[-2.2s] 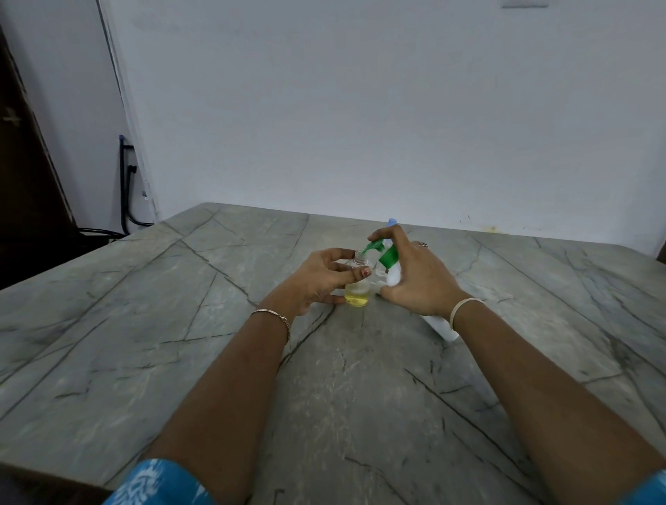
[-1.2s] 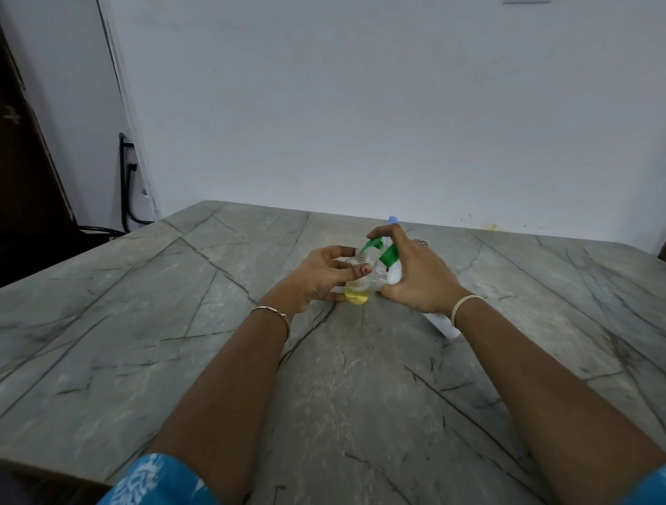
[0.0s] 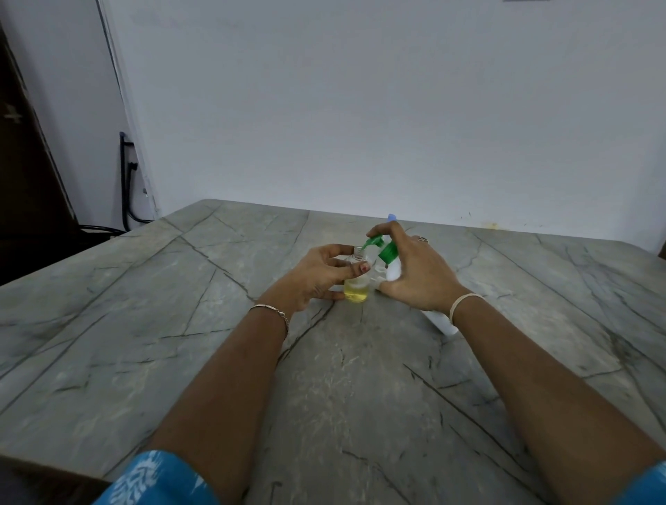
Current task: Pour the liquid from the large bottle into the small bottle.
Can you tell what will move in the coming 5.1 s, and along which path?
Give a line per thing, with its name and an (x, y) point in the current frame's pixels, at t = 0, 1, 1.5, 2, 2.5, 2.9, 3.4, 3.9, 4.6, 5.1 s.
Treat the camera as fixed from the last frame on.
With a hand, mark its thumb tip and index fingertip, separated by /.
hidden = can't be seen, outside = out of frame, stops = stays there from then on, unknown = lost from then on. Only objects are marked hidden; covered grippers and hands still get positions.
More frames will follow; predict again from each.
left hand: (369, 265)/(364, 253) (369, 265)/(364, 252) (369, 265)/(364, 253) (369, 265)/(363, 254) (369, 265)/(362, 252) (369, 265)/(364, 252) (369, 266)/(364, 253) (366, 296)/(362, 256) (368, 295)/(361, 251) (370, 292)/(361, 251)
right hand: (375, 282)/(371, 237) (375, 285)/(371, 236) (376, 285)/(371, 236) (375, 286)/(370, 235) (374, 285)/(362, 220) (377, 283)/(369, 239) stops

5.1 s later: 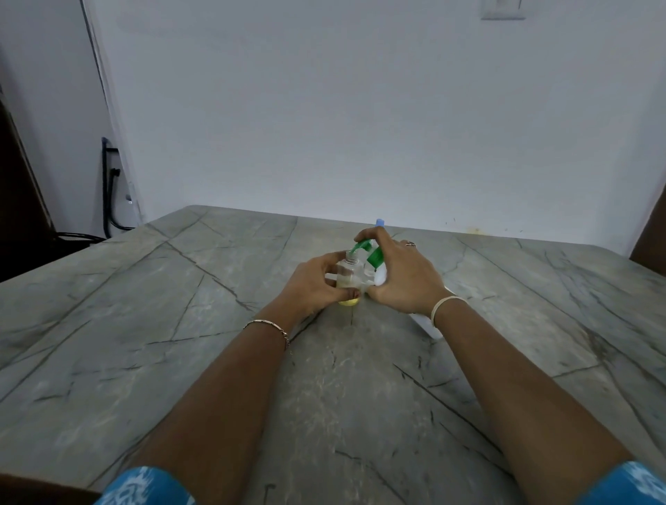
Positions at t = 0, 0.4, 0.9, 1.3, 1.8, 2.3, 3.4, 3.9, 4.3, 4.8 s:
right hand: (365, 286)/(359, 241) (359, 288)/(357, 239) (359, 288)/(359, 240) (358, 287)/(357, 238) (359, 287)/(359, 240) (359, 287)/(359, 239) (360, 286)/(357, 238) (362, 286)/(357, 240) (364, 290)/(346, 228) (360, 286)/(354, 246)

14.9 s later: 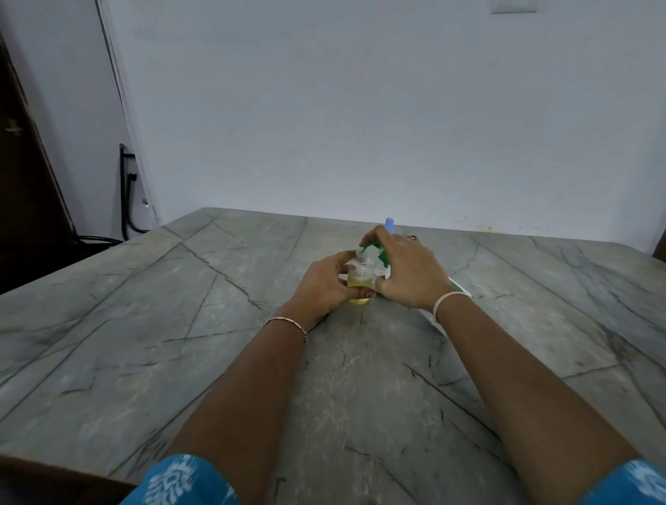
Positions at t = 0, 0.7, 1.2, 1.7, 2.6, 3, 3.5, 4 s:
right hand: (376, 281)/(367, 246) (377, 279)/(367, 246) (378, 280)/(368, 246) (376, 281)/(368, 246) (374, 282)/(365, 245) (373, 280)/(364, 243) (372, 283)/(377, 231) (375, 291)/(374, 231)

